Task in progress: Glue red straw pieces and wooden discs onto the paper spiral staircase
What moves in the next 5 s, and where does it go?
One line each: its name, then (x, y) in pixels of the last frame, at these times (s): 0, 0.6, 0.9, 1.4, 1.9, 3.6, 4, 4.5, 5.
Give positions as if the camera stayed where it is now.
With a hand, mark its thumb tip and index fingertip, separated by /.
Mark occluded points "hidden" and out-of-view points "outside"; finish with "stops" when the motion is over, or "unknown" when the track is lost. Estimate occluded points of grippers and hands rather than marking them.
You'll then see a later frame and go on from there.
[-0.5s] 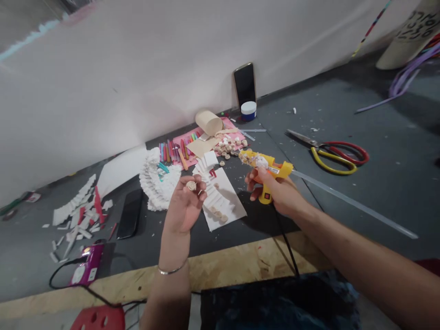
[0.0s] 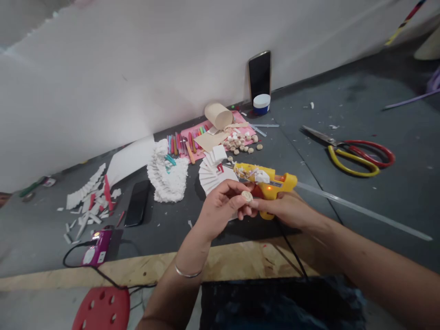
yellow hot glue gun: (265, 178) (302, 149) (299, 156) (265, 194) (262, 200) (277, 182) (278, 180) (276, 180) (275, 183)
small wooden disc: (247, 196) (224, 192) (214, 188) (217, 186) (215, 184) (213, 201) (215, 200) (216, 200) (218, 198)
left hand: (246, 197)/(246, 195) (225, 195)/(225, 187) (214, 192)/(215, 186) (216, 186)/(220, 185) (215, 186)/(217, 183) (212, 204)/(212, 197) (212, 204)/(216, 199) (211, 205)/(218, 200) (212, 203)/(221, 198)
right hand: (245, 202)/(248, 207) (278, 155)/(279, 151) (274, 162)/(272, 162) (250, 206)/(253, 209) (247, 213)/(256, 214) (256, 188)/(261, 195) (258, 186)/(260, 193) (258, 188)/(257, 189) (254, 189)/(256, 192)

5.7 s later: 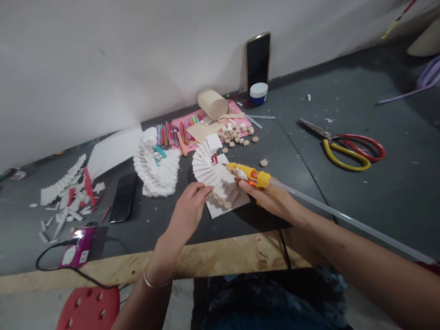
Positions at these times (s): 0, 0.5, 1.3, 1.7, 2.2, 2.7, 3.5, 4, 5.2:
yellow hot glue gun: (248, 174) (248, 174) (248, 176) (248, 176) (250, 175) (250, 176) (254, 170) (270, 158) (298, 142)
left hand: (206, 196)/(216, 189) (210, 194)/(215, 188) (211, 193)/(215, 191) (210, 195)/(214, 189) (208, 196)/(212, 188) (202, 200)/(203, 195) (200, 195)/(205, 188) (212, 214)/(212, 221) (233, 168)/(236, 166)

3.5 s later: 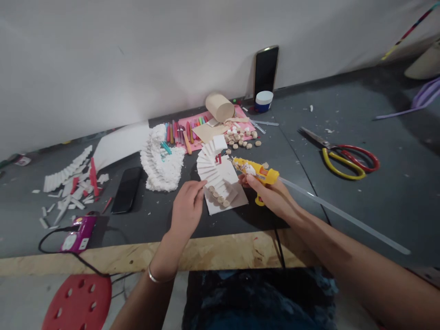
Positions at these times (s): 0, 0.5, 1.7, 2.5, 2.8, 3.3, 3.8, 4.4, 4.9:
yellow hot glue gun: (256, 171) (272, 160) (300, 146) (265, 181) (262, 184) (261, 186) (260, 186) (260, 183) (279, 172)
small wooden disc: hidden hidden (234, 166) (216, 162) (217, 164) (219, 164) (219, 164) (216, 163) (214, 165)
left hand: (203, 190)/(208, 184) (214, 208)/(213, 215) (239, 164)/(241, 164) (217, 163)/(216, 159) (216, 162)/(217, 166) (219, 162)/(219, 166) (218, 162)/(218, 165) (216, 161)/(216, 163) (219, 168)/(216, 162)
right hand: (247, 175)/(241, 179) (262, 161)/(253, 166) (290, 143)/(276, 153) (251, 190)/(250, 198) (247, 195)/(249, 199) (246, 196)/(248, 199) (244, 198)/(248, 200) (244, 194)/(250, 198) (260, 178)/(258, 188)

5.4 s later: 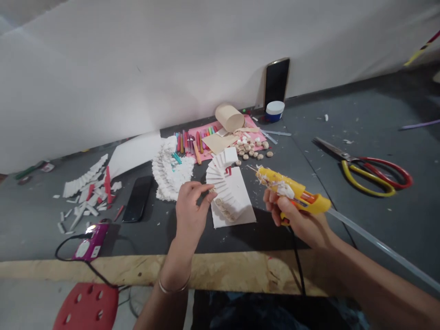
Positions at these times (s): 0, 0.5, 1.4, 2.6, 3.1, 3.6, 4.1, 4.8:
yellow hot glue gun: (293, 190) (290, 189) (291, 188) (266, 186) stops
left hand: (213, 191)/(213, 186) (212, 196)/(214, 192) (211, 195)/(214, 191) (210, 197)/(218, 193) (211, 197)/(218, 193) (211, 197)/(216, 194) (212, 197)/(218, 192) (206, 201)/(219, 194)
right hand: (273, 195)/(272, 207) (270, 194)/(271, 206) (270, 194)/(272, 206) (255, 191)/(249, 189) stops

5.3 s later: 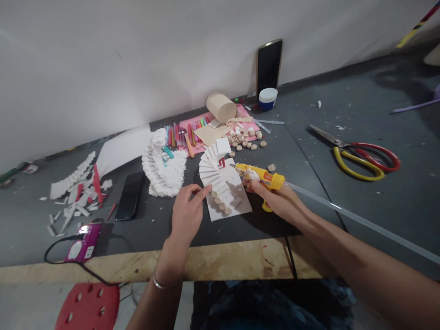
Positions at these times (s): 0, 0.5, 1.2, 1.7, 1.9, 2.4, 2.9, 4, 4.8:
yellow hot glue gun: (261, 176) (268, 173) (302, 154) (315, 146) (331, 139) (342, 136) (303, 157) (272, 200) (265, 205)
small wooden disc: (272, 168) (272, 168) (272, 168) (272, 168) (272, 168) (250, 174) (209, 185) (217, 181) (218, 180)
left hand: (198, 197)/(212, 187) (199, 197)/(213, 189) (185, 195)/(187, 199) (210, 196)/(212, 194) (260, 171)/(253, 173) (270, 165)/(273, 163) (215, 193)/(215, 183) (217, 183)/(215, 175) (220, 186)/(216, 176)
right hand: (250, 182)/(246, 180) (255, 176)/(251, 177) (290, 152)/(279, 162) (306, 142)/(290, 154) (322, 134)/(301, 148) (334, 131)/(310, 146) (293, 156)/(278, 167) (259, 217)/(258, 216) (248, 218)/(258, 218)

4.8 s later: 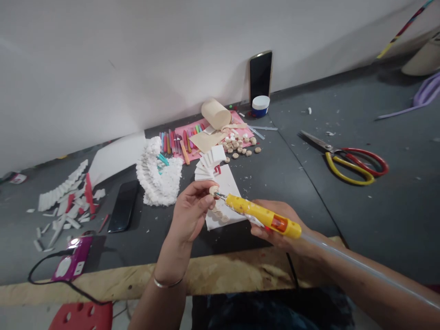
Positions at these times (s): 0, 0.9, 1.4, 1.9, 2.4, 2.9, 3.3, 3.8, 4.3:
yellow hot glue gun: (262, 214) (261, 212) (261, 211) (262, 205) (278, 188) (276, 187) (276, 187) (278, 188) (271, 187)
small wooden disc: (214, 191) (214, 190) (213, 190) (210, 188) (195, 184) (198, 186) (202, 190) stops
left hand: (216, 197)/(212, 186) (214, 194)/(211, 185) (213, 194)/(211, 185) (210, 191)/(209, 184) (194, 185)/(194, 179) (200, 188)/(196, 184) (202, 192)/(202, 188) (200, 194)/(206, 189) (201, 198)/(207, 191)
right hand: (246, 229)/(255, 228) (246, 225)/(260, 227) (245, 225)/(259, 226) (246, 217)/(262, 220) (254, 194)/(259, 203) (253, 194)/(258, 202) (255, 193)/(259, 202) (260, 194)/(261, 207) (254, 195)/(256, 204)

